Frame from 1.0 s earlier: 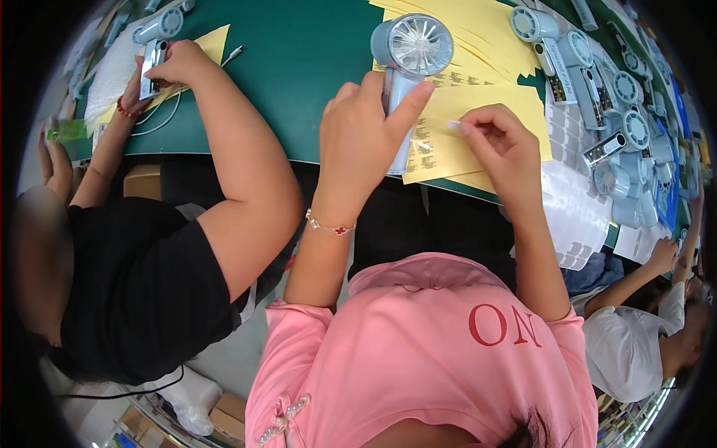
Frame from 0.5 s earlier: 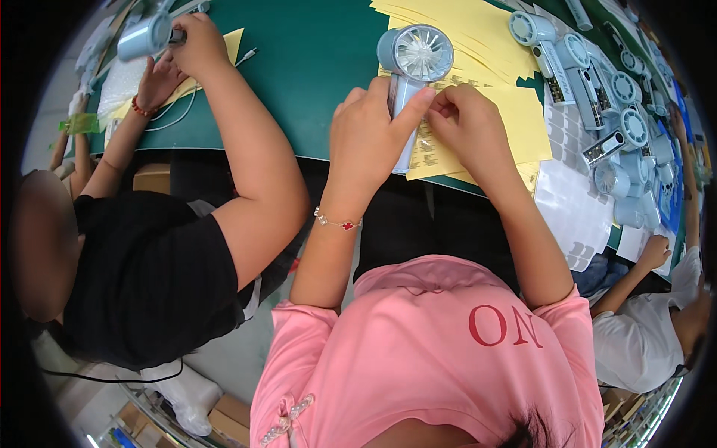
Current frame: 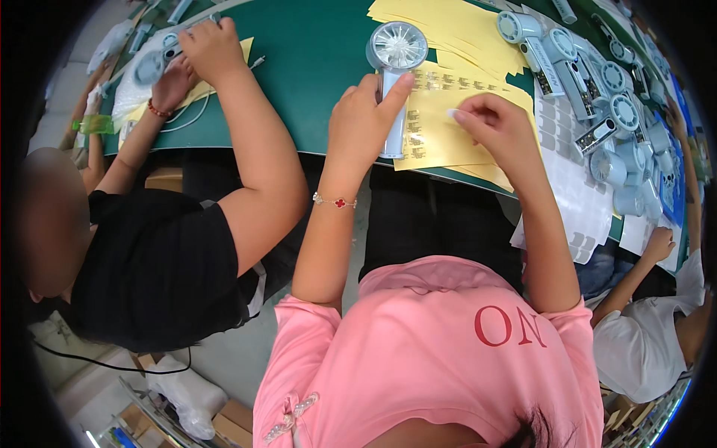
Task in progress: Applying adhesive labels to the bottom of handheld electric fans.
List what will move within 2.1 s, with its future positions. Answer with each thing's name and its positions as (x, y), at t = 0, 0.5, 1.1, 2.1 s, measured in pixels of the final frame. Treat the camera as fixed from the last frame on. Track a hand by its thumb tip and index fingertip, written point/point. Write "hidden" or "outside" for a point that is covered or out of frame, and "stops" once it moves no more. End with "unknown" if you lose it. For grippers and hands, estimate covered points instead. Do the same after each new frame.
light blue handheld fan: (395, 78) (398, 85) (385, 84) (442, 141)
small clear printed label: hidden (417, 114) (452, 129) (442, 235)
left hand: (412, 83)/(386, 100) (412, 86)/(388, 103) (397, 80)/(387, 99) (377, 90)/(472, 123)
right hand: (455, 115)/(459, 116) (423, 109)/(432, 109) (466, 135)/(472, 133) (465, 229)/(468, 220)

